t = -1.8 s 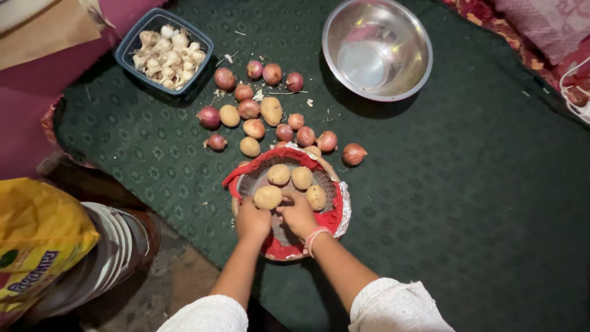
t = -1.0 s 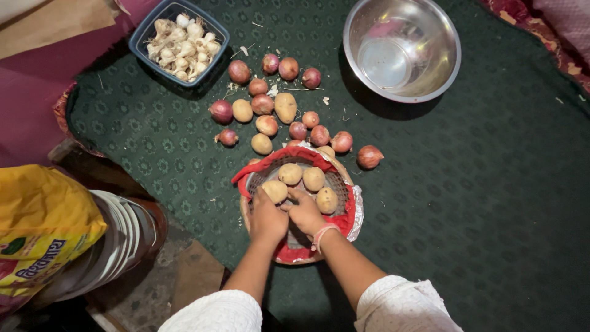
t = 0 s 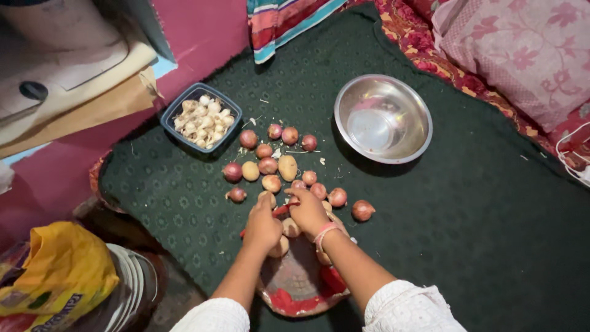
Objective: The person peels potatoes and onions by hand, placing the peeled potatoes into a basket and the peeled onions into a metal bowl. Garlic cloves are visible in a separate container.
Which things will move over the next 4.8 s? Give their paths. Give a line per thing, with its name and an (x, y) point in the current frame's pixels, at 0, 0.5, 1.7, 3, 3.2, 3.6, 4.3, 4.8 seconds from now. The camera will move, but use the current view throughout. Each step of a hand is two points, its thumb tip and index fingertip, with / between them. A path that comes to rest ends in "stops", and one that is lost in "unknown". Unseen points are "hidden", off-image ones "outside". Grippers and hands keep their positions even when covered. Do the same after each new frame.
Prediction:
small round potato: (250, 171) (250, 171) (259, 165) (297, 222) (302, 234) (307, 237) stops
left hand: (272, 219)/(269, 193) (259, 185)/(257, 162) (251, 165)/(256, 152) (287, 230)/(288, 217) (288, 239)/(291, 223) (299, 244)/(302, 226) (303, 246)/(306, 233) (302, 244)/(305, 232)
right hand: (294, 205)/(285, 192) (275, 181)/(272, 171) (255, 178)/(256, 162) (304, 232)/(305, 217) (309, 243)/(310, 226) (310, 254)/(313, 235) (312, 254)/(314, 232) (320, 249)/(315, 235)

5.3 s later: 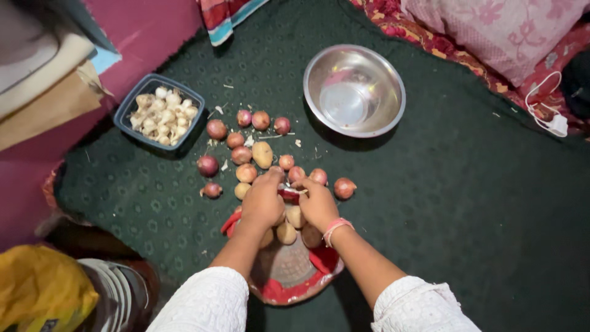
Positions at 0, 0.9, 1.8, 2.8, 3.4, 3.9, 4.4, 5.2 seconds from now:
woven basket with red cloth trim: (286, 251) (286, 251) (286, 251) (286, 251) (286, 251) (286, 251) (286, 251) (288, 230)
large oblong potato: (263, 154) (263, 154) (273, 148) (277, 156) (300, 197) (305, 232) (307, 237) (301, 251)
left hand: (274, 192)/(282, 175) (254, 146)/(260, 132) (269, 146)/(267, 137) (265, 162)/(265, 156) (289, 197)/(291, 185) (300, 231)/(299, 217) (302, 237)/(299, 223) (277, 247)/(281, 229)
right hand: (304, 195)/(295, 185) (280, 155)/(281, 148) (275, 161)/(269, 154) (278, 161)/(286, 150) (297, 207)/(307, 195) (311, 241)/(315, 236) (316, 243)/(312, 240) (332, 235)/(328, 219)

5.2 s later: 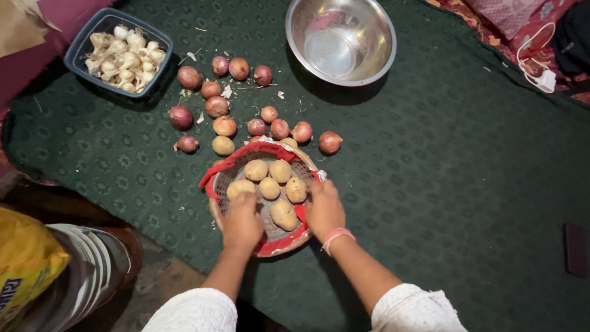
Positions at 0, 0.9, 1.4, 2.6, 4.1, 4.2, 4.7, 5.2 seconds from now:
woven basket with red cloth trim: (265, 198) (258, 209) (247, 139) (241, 19) stops
left hand: (253, 216)/(257, 198) (203, 212)/(193, 184) (182, 135)/(174, 105) outside (232, 85)/(233, 63) (233, 98)/(234, 76) (226, 140)/(221, 120) (226, 158)/(228, 139)
right hand: (312, 203)/(308, 187) (305, 213)/(303, 196) (301, 152)/(300, 138) (286, 28)/(290, 21) (276, 101)/(267, 97) (275, 113)/(265, 104) (256, 148)/(257, 131) (241, 153)/(252, 136)

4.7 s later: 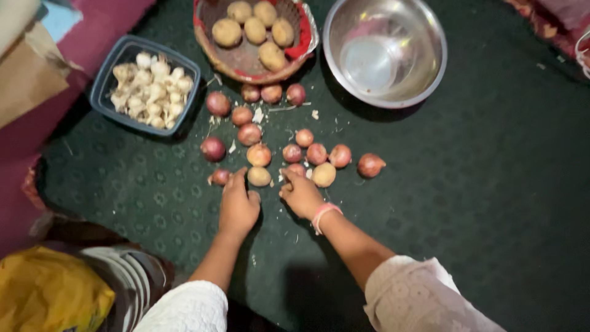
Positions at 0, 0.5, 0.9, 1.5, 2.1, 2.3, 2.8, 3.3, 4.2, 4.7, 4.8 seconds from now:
small yellow potato: (259, 176) (259, 176) (263, 187) (254, 167) (255, 128) (257, 120) (258, 78) (253, 58) stops
left hand: (251, 193)/(244, 170) (251, 202)/(251, 179) (251, 201)/(253, 183) (246, 175)/(241, 163) (245, 132)/(242, 128) (249, 119)/(247, 116) (248, 72)/(245, 68) (242, 50)/(241, 44) (245, 63)/(245, 39) (254, 72)/(255, 64) (253, 67)/(257, 64)
right hand: (283, 195)/(282, 173) (267, 203)/(277, 176) (271, 200)/(269, 184) (263, 170)/(259, 160) (260, 127)/(264, 123) (263, 117)/(269, 116) (267, 86)/(269, 73) (268, 75)/(267, 56) (251, 82)/(260, 77) (256, 80)/(260, 69) (257, 80)/(260, 69)

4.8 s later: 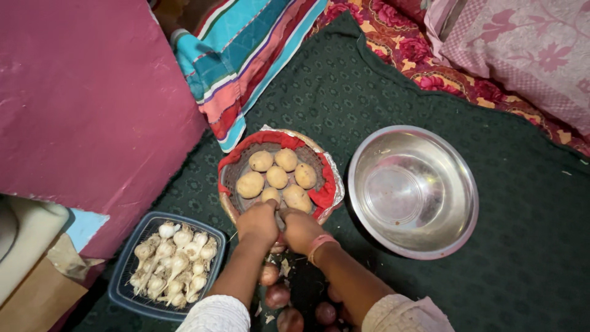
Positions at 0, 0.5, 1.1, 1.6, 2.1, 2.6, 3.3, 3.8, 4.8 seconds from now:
plump yellow potato: outside outside outside outside outside (354, 312) (313, 255) (275, 229) (269, 223)
left hand: (271, 214)/(275, 208) (269, 214)/(273, 204) (332, 322)/(334, 304) outside/(368, 329) outside/(361, 326) (342, 325)/(337, 296) (264, 257)/(248, 236) (249, 234)/(232, 216) (254, 233)/(232, 215)
right hand: (278, 231)/(279, 215) (302, 227)/(290, 217) (375, 317)/(358, 300) outside/(375, 325) outside/(376, 320) outside/(356, 291) (303, 272)/(310, 234) (281, 240)/(263, 217) (281, 233)/(264, 218)

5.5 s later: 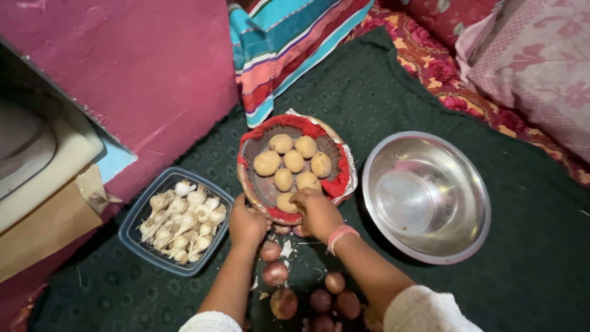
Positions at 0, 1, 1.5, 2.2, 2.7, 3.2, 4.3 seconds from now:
steel bowl: (426, 197) (400, 231) (409, 229) (412, 223) stops
pinkish red onion: (323, 326) (323, 326) (323, 326) (323, 326) outside outside (300, 262)
left hand: (260, 208)/(250, 192) (344, 259)/(336, 246) (322, 298)/(322, 282) outside/(283, 306) (297, 313)/(290, 295) (298, 316)/(294, 305) (323, 288)/(295, 264)
right hand: (300, 228)/(292, 204) (380, 298)/(373, 284) (380, 327)/(380, 297) outside/(326, 328) outside/(313, 325) outside (311, 267)/(299, 264)

